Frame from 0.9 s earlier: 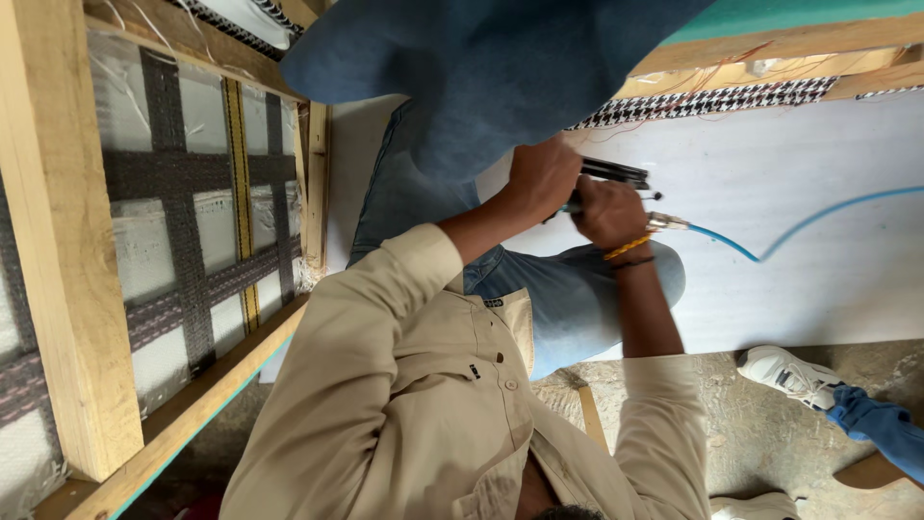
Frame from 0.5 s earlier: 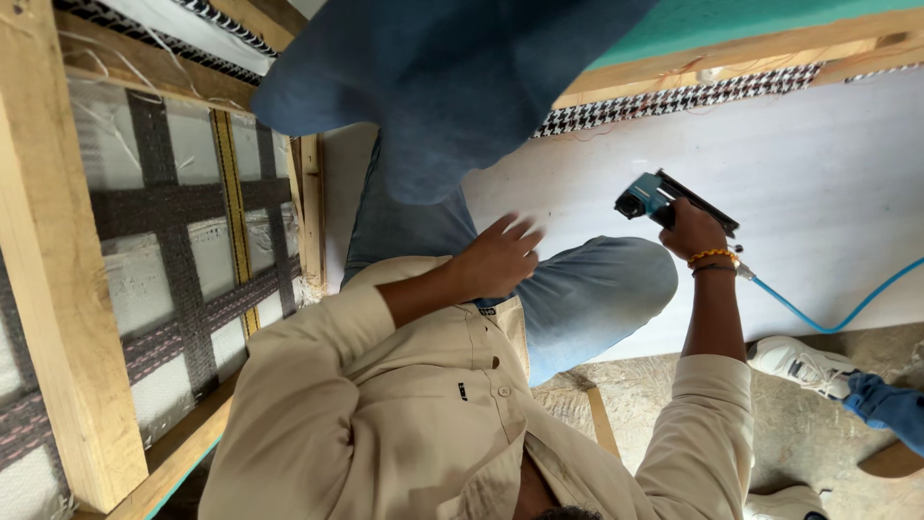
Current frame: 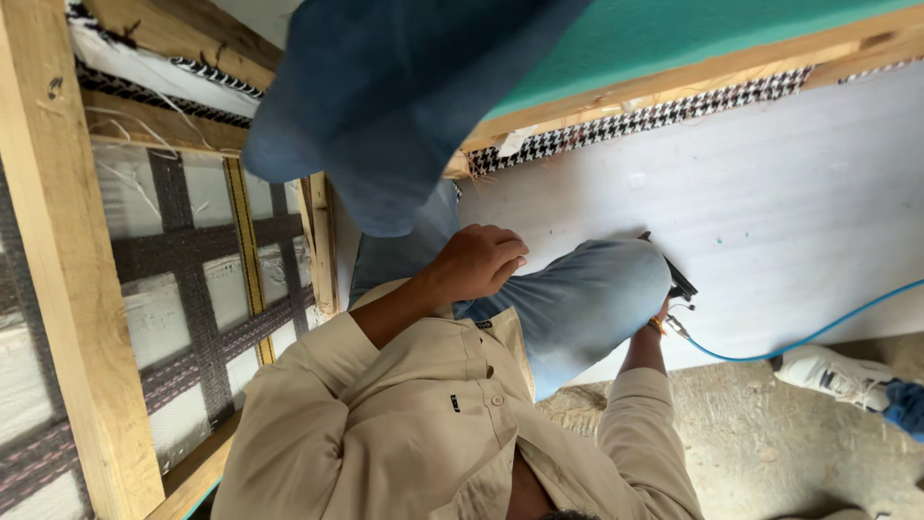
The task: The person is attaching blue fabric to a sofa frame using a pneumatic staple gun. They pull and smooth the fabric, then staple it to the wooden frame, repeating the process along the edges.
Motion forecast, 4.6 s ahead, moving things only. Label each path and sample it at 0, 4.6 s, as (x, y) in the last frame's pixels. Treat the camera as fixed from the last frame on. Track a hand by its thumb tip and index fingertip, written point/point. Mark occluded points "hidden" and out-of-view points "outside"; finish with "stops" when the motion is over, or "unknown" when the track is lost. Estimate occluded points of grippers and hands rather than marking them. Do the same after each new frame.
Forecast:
left hand: (522, 263)/(521, 256) (387, 144)/(361, 59)

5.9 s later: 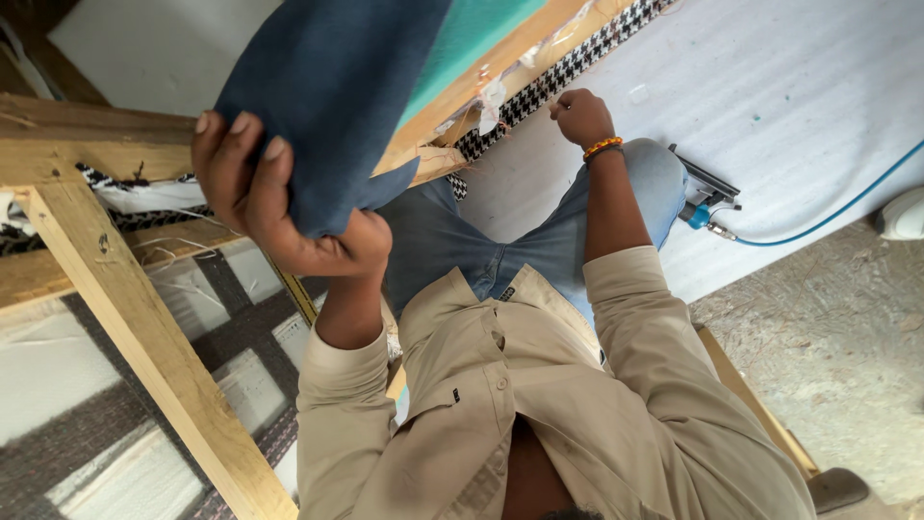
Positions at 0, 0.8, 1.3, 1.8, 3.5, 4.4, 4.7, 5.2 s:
dark blue tufted fabric: (335, 101) (282, 59) (272, 61) (288, 80) (476, 101) outside outside outside
left hand: (314, 204)/(279, 140) (262, 199)/(227, 152) (269, 215)/(219, 169) (278, 215)/(237, 166) (401, 310)/(384, 301) (419, 300)/(409, 284) (389, 331)/(405, 313) (327, 315)/(340, 305)
right hand: (548, 100)/(552, 108) (559, 114)/(567, 116) (544, 157)/(542, 151) (516, 77)/(523, 62) unknown

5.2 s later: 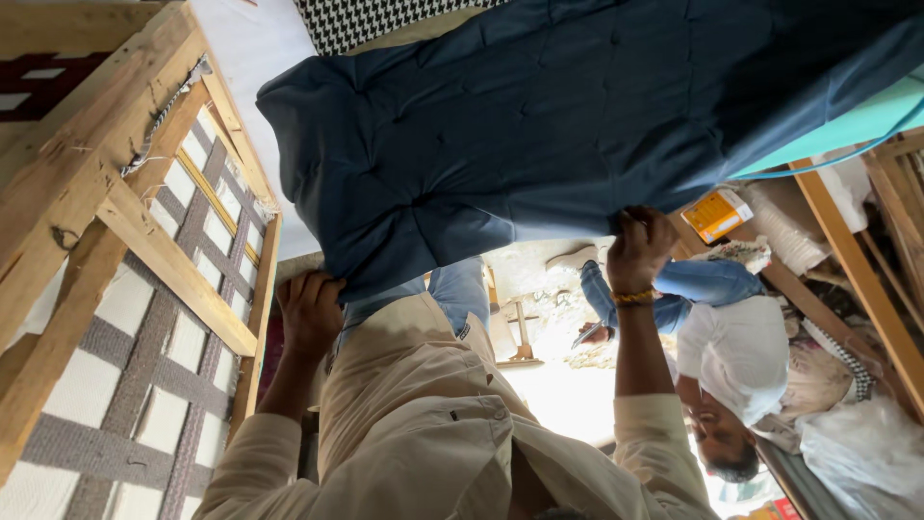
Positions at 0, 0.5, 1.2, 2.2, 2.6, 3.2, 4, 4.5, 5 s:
dark blue tufted fabric: (556, 123) (544, 117) (523, 120) (545, 145) (548, 156) (490, 175) (467, 172) (482, 168) (536, 160)
thin orange thread: hidden hidden hidden hidden hidden hidden (466, 204) (522, 240) hidden
left hand: (334, 288)/(339, 284) (371, 305)/(358, 280) (419, 268)/(427, 247) (419, 254)/(426, 240) (429, 270)/(421, 259) (460, 159)/(449, 145) (444, 151)/(420, 129) (446, 144)/(430, 136) (494, 257)/(498, 241)
right hand: (629, 225)/(624, 217) (603, 229)/(612, 212) (551, 229)/(539, 225) (531, 243)/(526, 243) (524, 237)/(520, 239) (508, 221)/(516, 213) (476, 224)/(470, 222) (514, 277)/(507, 279) (508, 306)/(506, 313)

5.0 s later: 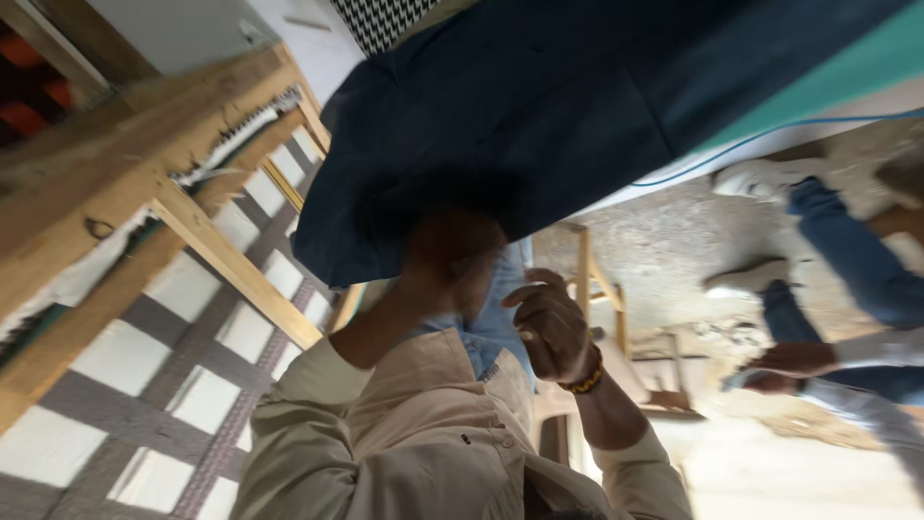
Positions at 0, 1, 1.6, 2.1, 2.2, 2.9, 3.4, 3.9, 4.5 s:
blue pneumatic staple gun: (596, 152) (596, 152) (596, 152) (596, 152) (596, 152) (596, 152) (583, 149) (571, 255) (563, 242)
dark blue tufted fabric: (549, 108) (528, 76) (478, 102) (407, 97) stops
thin orange thread: hidden hidden hidden (517, 151) (503, 149) hidden hidden (350, 50) (317, 37)
left hand: (499, 250)/(504, 229) (600, 318)/(577, 341) (594, 294)/(580, 320) (494, 124)/(475, 168) (461, 116)/(445, 160) (235, 63)/(248, 127) (205, 64)/(251, 96) (349, 63)/(323, 120) (325, 52)/(306, 109)
right hand: (522, 321)/(523, 331) (534, 163)/(524, 53) (562, 156)/(530, 76) (702, 230)/(690, 228) (585, 263)/(581, 254) (556, 171)/(568, 158) (563, 167)/(567, 163) (497, 256)/(505, 229) (489, 241)/(499, 216)

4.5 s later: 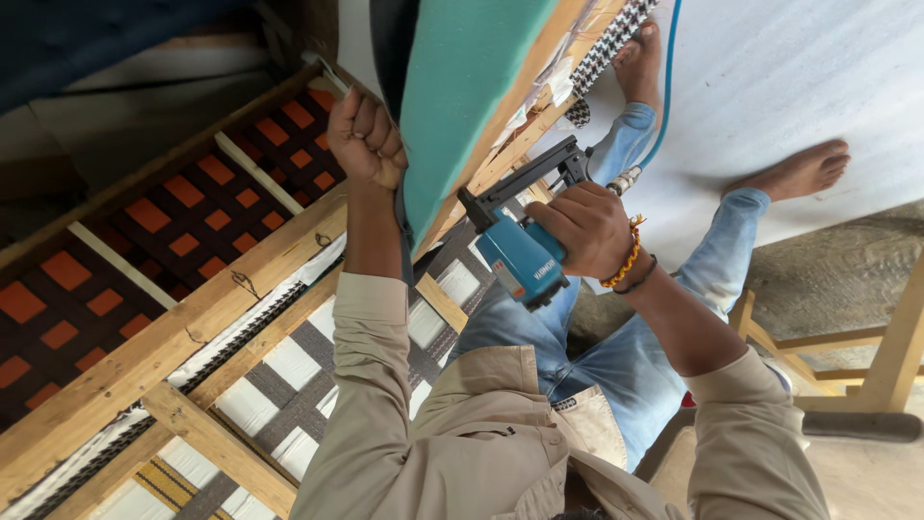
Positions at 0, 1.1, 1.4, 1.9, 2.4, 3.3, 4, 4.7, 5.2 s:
blue pneumatic staple gun: (525, 231) (525, 225) (561, 226) (523, 227) (522, 223) (530, 222) (654, 184) (809, 159) outside
thin orange thread: (338, 81) hidden hidden (421, 177) (417, 174) hidden hidden hidden hidden
left hand: (344, 90)/(350, 138) (539, 183)/(535, 180) (534, 243)/(532, 234) (392, 209)/(385, 248) (393, 202)/(386, 244) (510, 202)/(515, 179) (544, 235)/(549, 202) (513, 49)/outside (500, 70)/outside
right hand: (539, 241)/(531, 208) (540, 240)/(531, 203) (569, 238)/(566, 197) (540, 241)/(528, 208) (538, 238)/(525, 204) (550, 243)/(531, 204) (643, 203)/(662, 178) (782, 170)/(783, 156) (913, 43)/(916, 44)

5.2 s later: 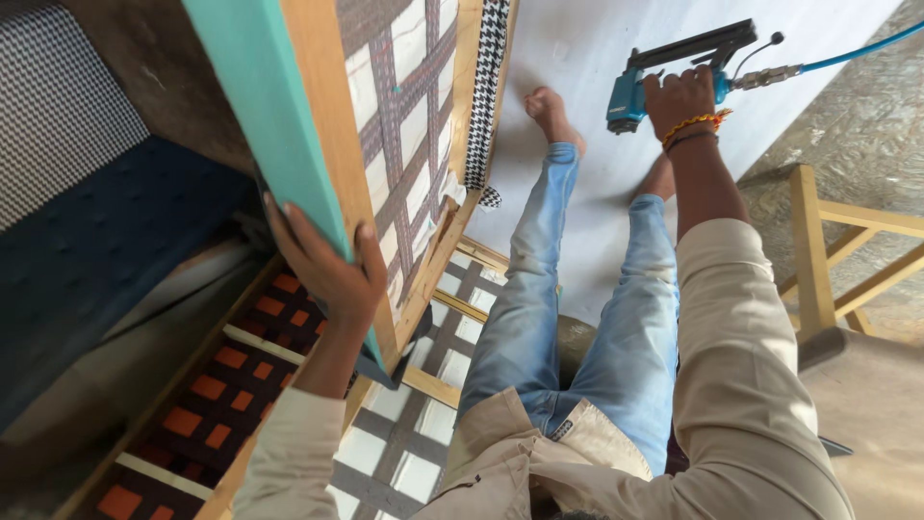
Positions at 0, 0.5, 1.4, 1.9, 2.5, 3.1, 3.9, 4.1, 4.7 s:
blue pneumatic staple gun: (667, 79) (680, 47) outside outside hidden hidden hidden hidden hidden
dark blue tufted fabric: (299, 266) (299, 266) (299, 266) (299, 266) (323, 280) (323, 174) (333, 180) (352, 167) (377, 186)
thin orange thread: hidden hidden (448, 335) (416, 240) hidden hidden hidden hidden hidden
left hand: (360, 228)/(284, 203) (361, 244)/(281, 214) (480, 309)/(465, 261) (463, 291)/(473, 291) (529, 174)/(558, 136) (596, 249)/(590, 211) (693, 294)/(700, 278) (638, 304)/(651, 282) (466, 241)/(513, 262)
right hand: (652, 80)/(656, 80) (565, 92)/(573, 71) (462, 352)/(459, 349) (436, 354)/(425, 343) (301, 155)/(297, 143) (370, 276)/(347, 270) (336, 306)/(328, 275) (360, 312)/(347, 287) (377, 138)/(377, 107)

